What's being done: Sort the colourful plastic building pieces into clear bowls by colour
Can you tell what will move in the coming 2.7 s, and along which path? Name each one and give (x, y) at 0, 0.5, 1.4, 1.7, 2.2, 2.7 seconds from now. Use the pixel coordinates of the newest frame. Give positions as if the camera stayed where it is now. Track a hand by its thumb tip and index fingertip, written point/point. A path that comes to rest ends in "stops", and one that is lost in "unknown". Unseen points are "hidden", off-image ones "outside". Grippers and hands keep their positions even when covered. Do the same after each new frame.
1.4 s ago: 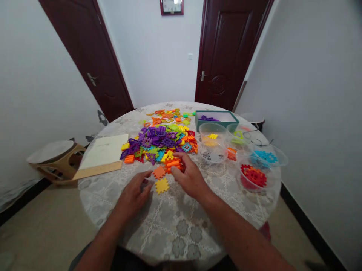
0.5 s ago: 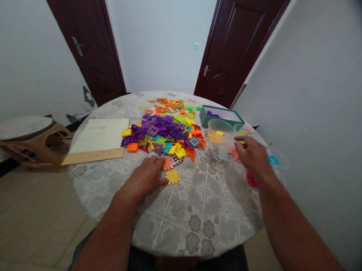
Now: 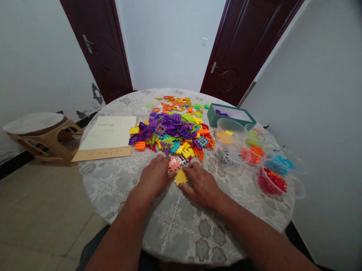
flat yellow square piece: (181, 178) (184, 179) (212, 156) (227, 130) hidden hidden
small yellow ridged piece: hidden hidden hidden hidden (180, 161) (189, 161)
left hand: (173, 172)/(170, 163) (170, 172)/(169, 166) (176, 170)/(171, 165) (172, 169)/(171, 160) (170, 171)/(170, 159) (171, 169)/(172, 156)
right hand: (180, 185)/(181, 172) (184, 192)/(183, 170) (212, 162)/(217, 150) (227, 132)/(232, 128) (184, 166)/(180, 158) (189, 166)/(184, 156)

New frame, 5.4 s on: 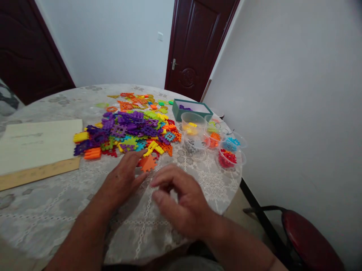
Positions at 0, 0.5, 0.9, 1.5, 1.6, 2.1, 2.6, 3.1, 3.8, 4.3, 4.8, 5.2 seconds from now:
flat orange square piece: (148, 163) (161, 170) (211, 130) hidden hidden hidden hidden hidden (227, 155) (235, 143) hidden hidden
left hand: (147, 171)/(148, 152) (158, 178)/(162, 156) (145, 166)/(144, 154) (148, 168)/(147, 159) (148, 169)/(147, 160) (148, 169)/(147, 162) (149, 170)/(147, 163) (149, 170)/(148, 162) (148, 171)/(148, 162) (148, 171)/(148, 163) (140, 166)/(141, 158) (142, 172)/(145, 157)

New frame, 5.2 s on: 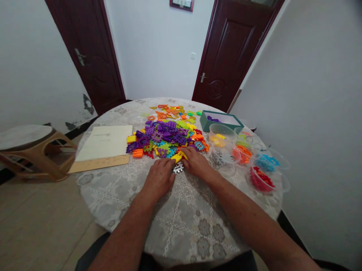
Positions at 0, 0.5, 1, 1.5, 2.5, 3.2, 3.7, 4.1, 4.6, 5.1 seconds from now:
bunch of yellow ridged pieces: (179, 156) (178, 160) (178, 157) (174, 159) (175, 161) (219, 136) (219, 139) stops
blue square piece with holes: (199, 146) (199, 146) (199, 146) (199, 146) (199, 146) (199, 146) (195, 156) (192, 165) (187, 177) (189, 181)
flat purple square piece: hidden hidden (194, 150) (194, 150) (194, 150) (194, 150) (191, 161) (189, 171) (186, 184) (185, 193)
bunch of orange toothed pieces: (191, 156) (191, 156) (191, 156) (191, 156) (191, 156) (191, 156) (191, 156) (187, 156) (195, 174) (195, 174)
left hand: (172, 174)/(176, 162) (173, 174)/(174, 164) (172, 162)/(174, 162) (174, 161)/(170, 156) unknown
right hand: (184, 160)/(180, 150) (185, 162)/(180, 157) (178, 160)/(177, 155) (175, 160)/(175, 156) (174, 166)/(170, 157) (224, 130)/(224, 123) (184, 140)/(189, 137) (187, 141)/(197, 144) (193, 155)/(190, 160) (197, 176)/(194, 167)

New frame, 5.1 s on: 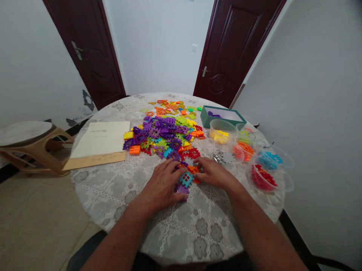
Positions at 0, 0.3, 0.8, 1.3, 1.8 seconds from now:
blue square piece with holes: (187, 179) (184, 173) (183, 172) (161, 161) (156, 162)
left hand: (183, 193)/(187, 171) (176, 174)/(178, 169) (182, 180)/(184, 169) (159, 166)/(159, 158) (177, 172)/(184, 159)
right hand: (195, 174)/(193, 165) (197, 169)/(195, 164) (196, 174)/(195, 171) (194, 182)/(191, 176) (188, 177)/(185, 170)

